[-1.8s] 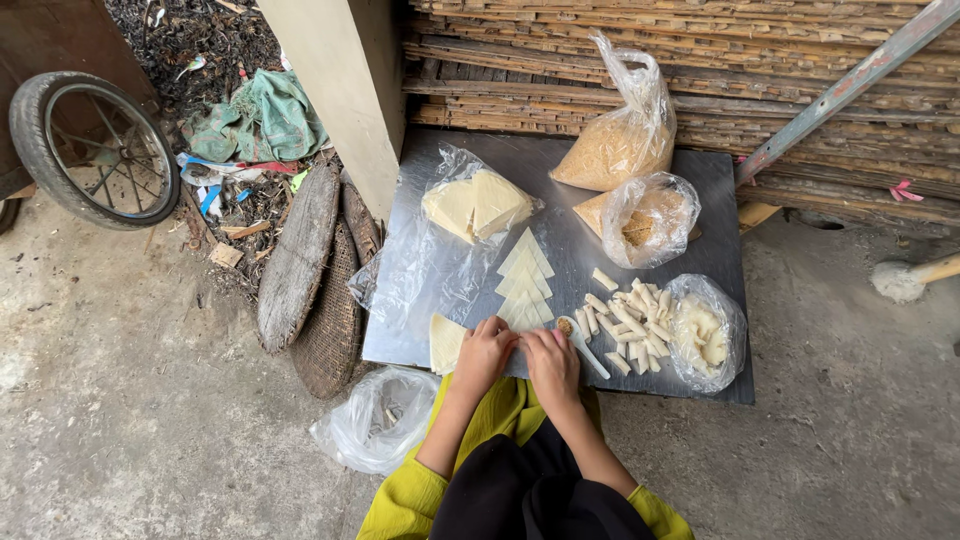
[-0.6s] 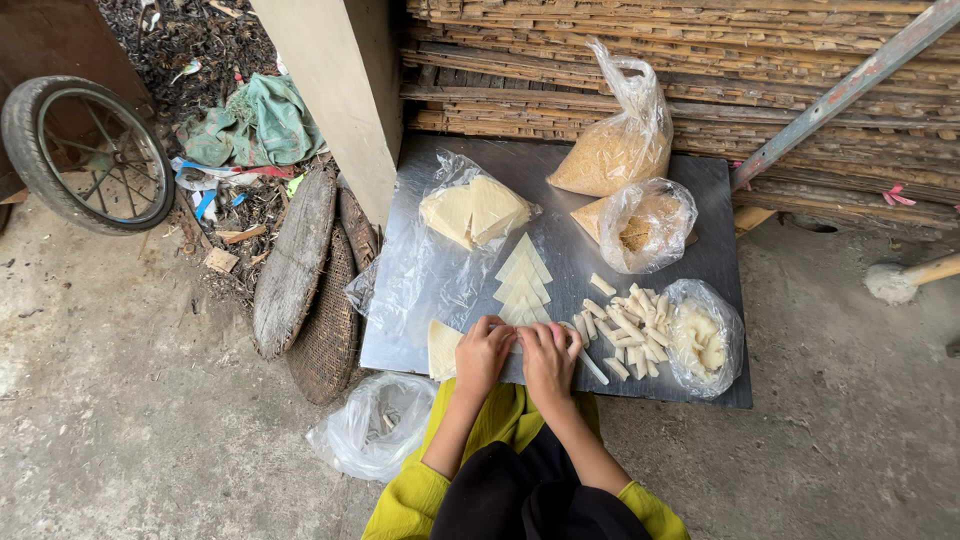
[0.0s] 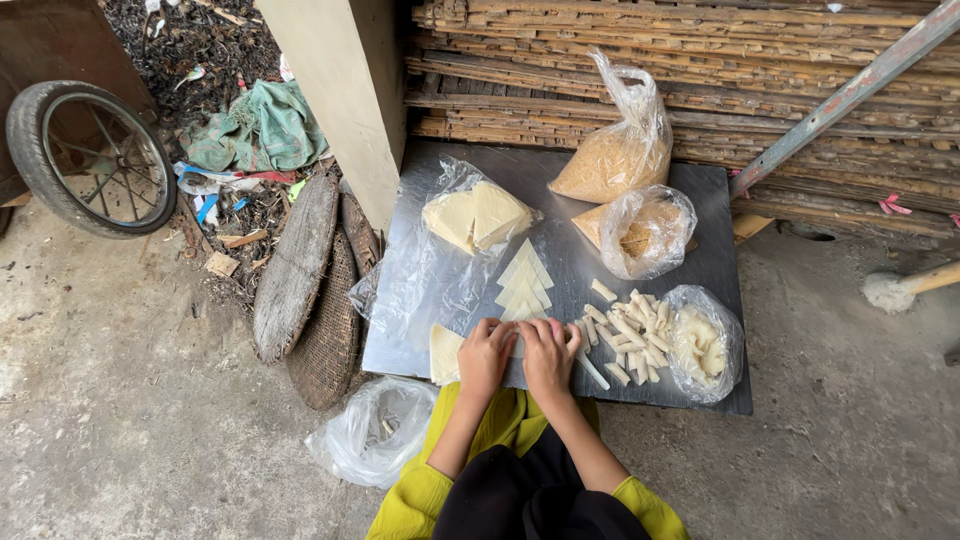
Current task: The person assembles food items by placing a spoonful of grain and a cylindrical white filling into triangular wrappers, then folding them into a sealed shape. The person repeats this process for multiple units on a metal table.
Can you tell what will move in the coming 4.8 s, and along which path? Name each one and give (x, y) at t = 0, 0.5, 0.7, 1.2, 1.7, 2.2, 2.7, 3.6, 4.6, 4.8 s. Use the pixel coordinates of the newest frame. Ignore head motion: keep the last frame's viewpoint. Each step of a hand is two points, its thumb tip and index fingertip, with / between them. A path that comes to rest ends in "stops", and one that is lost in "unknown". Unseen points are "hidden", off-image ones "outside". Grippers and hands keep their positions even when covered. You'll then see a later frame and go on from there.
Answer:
white plastic soup spoon: (590, 368) (590, 368) (590, 368) (590, 368) (572, 347) (567, 356) (542, 366) (578, 344) stops
triangular pastry wrapper: (518, 330) (517, 338) (519, 323) (586, 286) (608, 298) stops
triangular pastry wrapper: (527, 325) (527, 325) (527, 325) (527, 325) (527, 336) (533, 362) stops
left hand: (513, 336)/(511, 324) (507, 347)/(503, 333) (505, 348)/(502, 335) (505, 352)/(502, 334) (516, 352)/(513, 348) (518, 385)/(517, 372) (517, 382)/(513, 375) (518, 383)/(519, 372) stops
right hand: (526, 336)/(523, 320) (522, 332)/(526, 315) (518, 332)/(523, 309) (581, 290)/(589, 280) (587, 368)/(599, 367) (594, 366)/(594, 366) (569, 382)/(562, 366) (584, 371)/(591, 356) (553, 382)/(560, 379) (552, 381)/(558, 380)

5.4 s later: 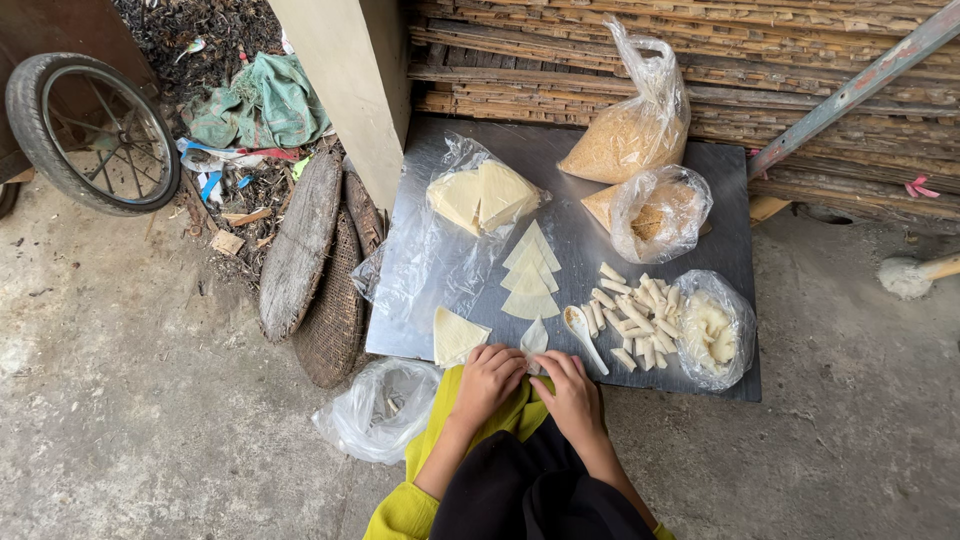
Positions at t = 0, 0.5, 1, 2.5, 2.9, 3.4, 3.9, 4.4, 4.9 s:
left hand: (522, 371)/(522, 361) (525, 347)/(524, 339) (528, 354)/(526, 350) (529, 351)/(527, 347) (529, 350)/(527, 343) (530, 347)/(528, 339) (527, 342)/(528, 330) (524, 338)/(526, 326) (514, 329)/(510, 302)
right hand: (532, 379)/(538, 356) (538, 348)/(541, 343) (539, 352)/(540, 344) (537, 355)/(539, 341) (537, 351)/(541, 336) (538, 347)/(542, 335) (538, 337)/(540, 329) (540, 335)/(538, 319) (561, 322)/(559, 312)

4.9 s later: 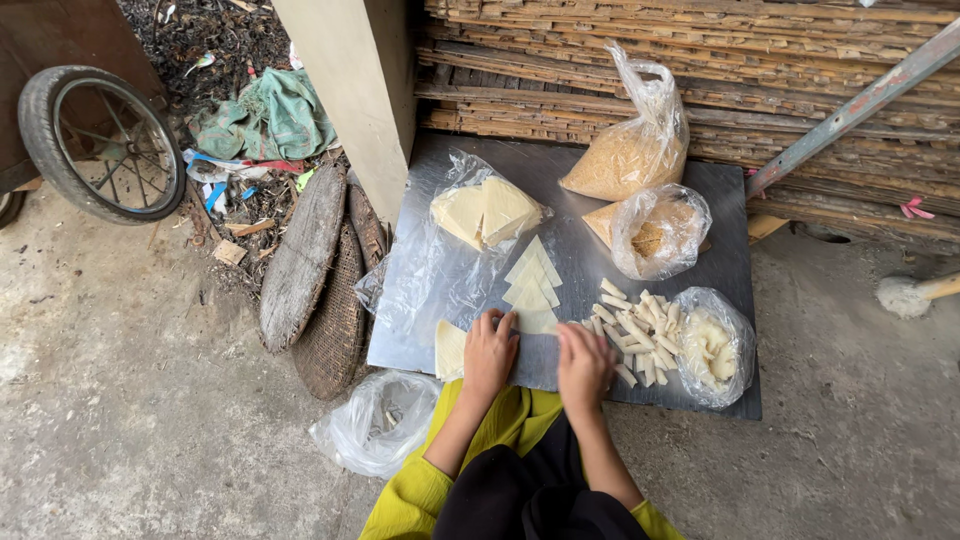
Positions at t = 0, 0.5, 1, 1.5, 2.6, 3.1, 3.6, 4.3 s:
white plastic soup spoon: (583, 346) (582, 346) (603, 320) (651, 248) (533, 355) (532, 358) (532, 359) (562, 341)
triangular pastry wrapper: (534, 316) (536, 314) (540, 312) (533, 347) (524, 352) stops
left hand: (515, 340)/(511, 314) (514, 334)/(521, 314) (523, 314)/(521, 309) (522, 372)/(522, 368) (502, 376)/(504, 369) (501, 373)/(503, 367) (505, 373)/(507, 365) (510, 375)/(517, 357)
right hand: (562, 334)/(560, 324) (579, 375)/(598, 363) (618, 345)/(623, 334) (668, 250)/(676, 250) (556, 363)/(557, 357) (550, 368)/(553, 357) (553, 368)/(555, 359) (580, 355)/(589, 350)

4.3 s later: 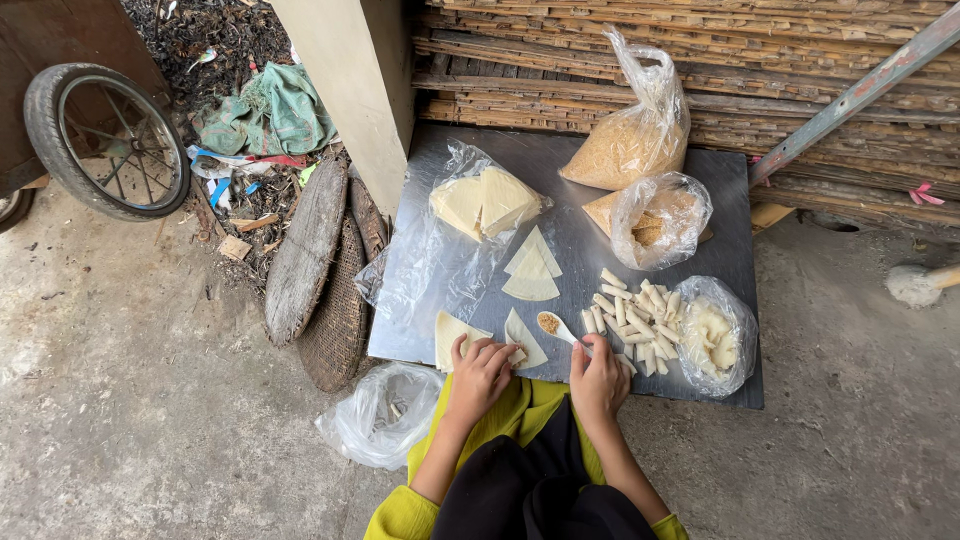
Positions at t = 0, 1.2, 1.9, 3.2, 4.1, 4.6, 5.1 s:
white plastic soup spoon: (559, 330) (570, 352) stops
triangular pastry wrapper: (522, 342) (516, 335) (513, 326) (516, 324) (512, 319) stops
left hand: (507, 365)/(514, 346) (507, 368)/(509, 357) (507, 336)/(503, 333) (511, 336)/(508, 336) (506, 333)/(508, 327) (504, 329)/(509, 323) (505, 325)/(507, 317)
right hand: (578, 344)/(588, 340) (524, 363)/(529, 348) (517, 337)/(522, 334) (518, 344)/(523, 338) (521, 335)/(520, 323) (520, 330)/(518, 321) (522, 328)/(517, 315)

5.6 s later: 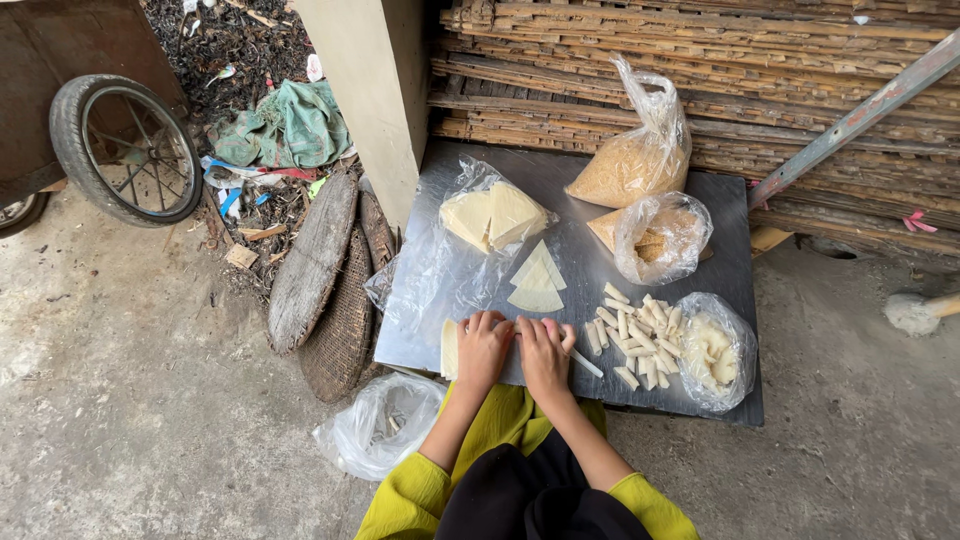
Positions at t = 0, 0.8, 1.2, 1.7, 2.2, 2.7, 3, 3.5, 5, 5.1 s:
white plastic soup spoon: (585, 361) (585, 361) (585, 361) (573, 343) (564, 340) (528, 347) (528, 340) (526, 342) (569, 345) (572, 356)
triangular pastry wrapper: (534, 295) (534, 295) (541, 298) (539, 285) (522, 343) stops
left hand: (509, 335)/(511, 325) (494, 331)/(502, 308) (522, 314)/(528, 303) (522, 300)/(522, 293) (509, 371)/(511, 364) (510, 371)/(511, 361) (512, 369)/(511, 362) (510, 371)/(512, 361) (516, 374)/(523, 356) (515, 374)/(523, 356)
right hand: (521, 336)/(520, 322) (530, 322)/(528, 308) (635, 327)/(651, 320) (578, 362)/(587, 361) (582, 363)/(581, 362) (553, 366)/(549, 352) (555, 364)/(548, 350) (557, 368)/(551, 353) (584, 370)/(602, 358) (580, 370)/(596, 362)

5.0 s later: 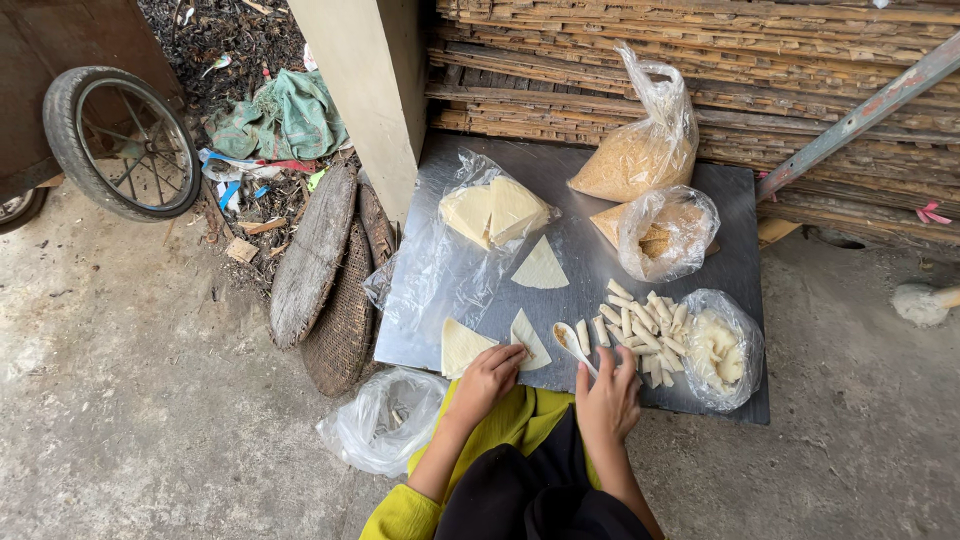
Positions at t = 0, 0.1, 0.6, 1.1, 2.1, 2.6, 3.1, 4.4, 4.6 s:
triangular pastry wrapper: (526, 342) (527, 342) (523, 335) (521, 331) (519, 327) (518, 325) (520, 324) (514, 317) (515, 316)
left hand: (516, 370)/(524, 352) (516, 370)/(523, 352) (514, 372)/(517, 353) (515, 349)/(516, 341) (513, 342)/(515, 336) (510, 344)/(517, 337) (514, 340)/(517, 334) (511, 328)/(513, 316) (508, 328)/(513, 314)
right hand: (585, 365)/(603, 353) (581, 366)/(597, 358) (529, 369)/(533, 349) (525, 348)/(526, 340) (523, 346)/(524, 335) (526, 343)/(523, 333) (527, 342)/(523, 330) (524, 329)/(521, 315) (527, 327)/(521, 310)

